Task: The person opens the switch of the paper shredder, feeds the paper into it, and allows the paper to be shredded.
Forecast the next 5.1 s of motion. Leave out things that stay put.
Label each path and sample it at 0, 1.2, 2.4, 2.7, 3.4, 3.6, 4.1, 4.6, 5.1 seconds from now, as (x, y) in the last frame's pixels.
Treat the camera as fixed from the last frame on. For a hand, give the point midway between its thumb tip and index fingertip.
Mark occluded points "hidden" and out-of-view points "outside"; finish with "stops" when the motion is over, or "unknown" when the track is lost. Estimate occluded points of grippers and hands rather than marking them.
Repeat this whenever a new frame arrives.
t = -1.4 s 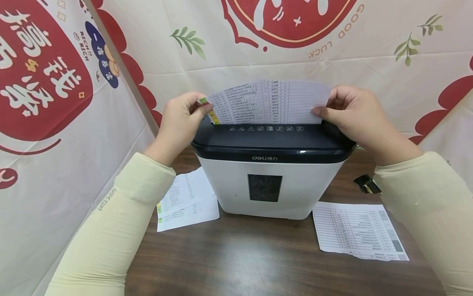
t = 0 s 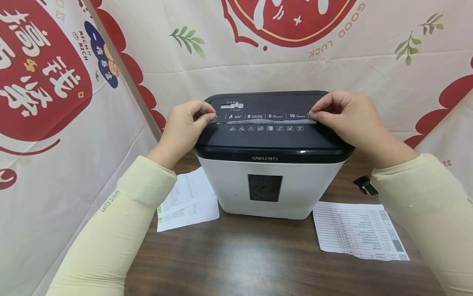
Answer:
left hand: (222, 115) (203, 114) (186, 144) (186, 151) (194, 171) (197, 177) (205, 191) (215, 202) (228, 212)
right hand: (318, 113) (348, 96) (374, 120) (376, 129) (379, 144) (381, 150) (381, 163) (384, 178) (388, 193)

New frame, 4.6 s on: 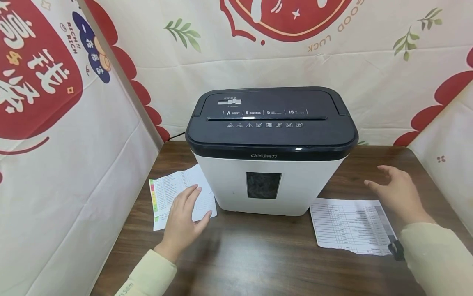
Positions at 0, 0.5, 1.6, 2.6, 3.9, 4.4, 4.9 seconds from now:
left hand: (213, 200) (225, 210) (248, 220) (262, 223) (269, 222) stops
right hand: (381, 174) (384, 190) (390, 210) (387, 222) stops

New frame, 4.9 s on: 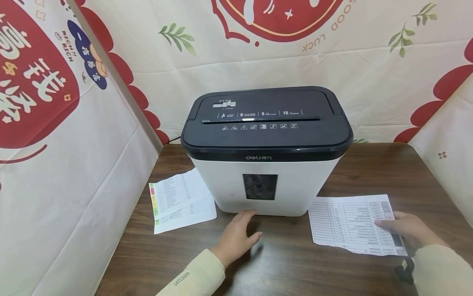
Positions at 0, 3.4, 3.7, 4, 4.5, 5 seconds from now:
printed table sheet with gray header: (354, 224) hidden (386, 210) (379, 210) (365, 207) (344, 202)
left hand: (266, 221) (276, 213) (277, 210) (279, 209) (283, 207) (283, 203)

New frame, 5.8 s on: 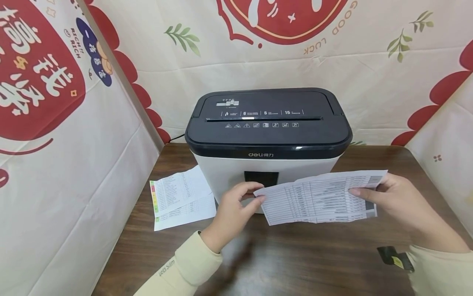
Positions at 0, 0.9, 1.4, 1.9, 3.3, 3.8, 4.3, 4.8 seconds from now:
printed table sheet with gray header: (321, 197) (308, 193) (300, 184) (295, 173) (286, 115) (279, 92) (273, 88) (267, 89)
left hand: (272, 194) (255, 190) (244, 179) (236, 167) (216, 107) (212, 86) (212, 80) (209, 80)
right hand: (355, 186) (349, 184) (340, 171) (337, 160) unknown

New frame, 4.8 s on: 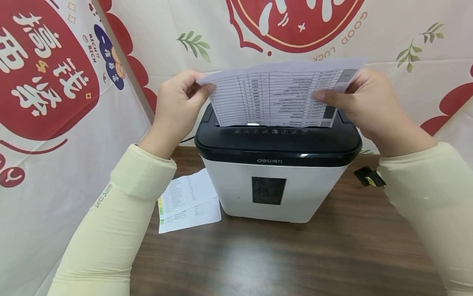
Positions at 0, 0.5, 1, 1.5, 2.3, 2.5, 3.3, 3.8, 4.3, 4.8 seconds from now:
printed table sheet with gray header: (278, 96) (273, 98) (272, 100) (272, 102) (272, 107) (271, 108) (270, 118) (267, 124) hidden hidden
left hand: (221, 87) (221, 88) (221, 95) (224, 102) (225, 111) (226, 113) (229, 123) (230, 121) (228, 121) (217, 118)
right hand: (320, 84) (314, 87) (312, 93) (310, 100) (309, 108) (309, 110) (315, 120) (314, 121) (317, 118) (319, 116)

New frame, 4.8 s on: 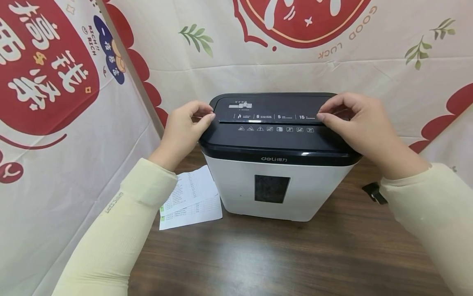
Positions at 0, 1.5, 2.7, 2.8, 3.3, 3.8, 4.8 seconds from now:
left hand: (221, 114) (170, 150) (159, 182) (160, 183) (161, 189) (162, 195) (166, 198)
right hand: (326, 114) (324, 142) (301, 184) (298, 186) (286, 195) (276, 206) (273, 214)

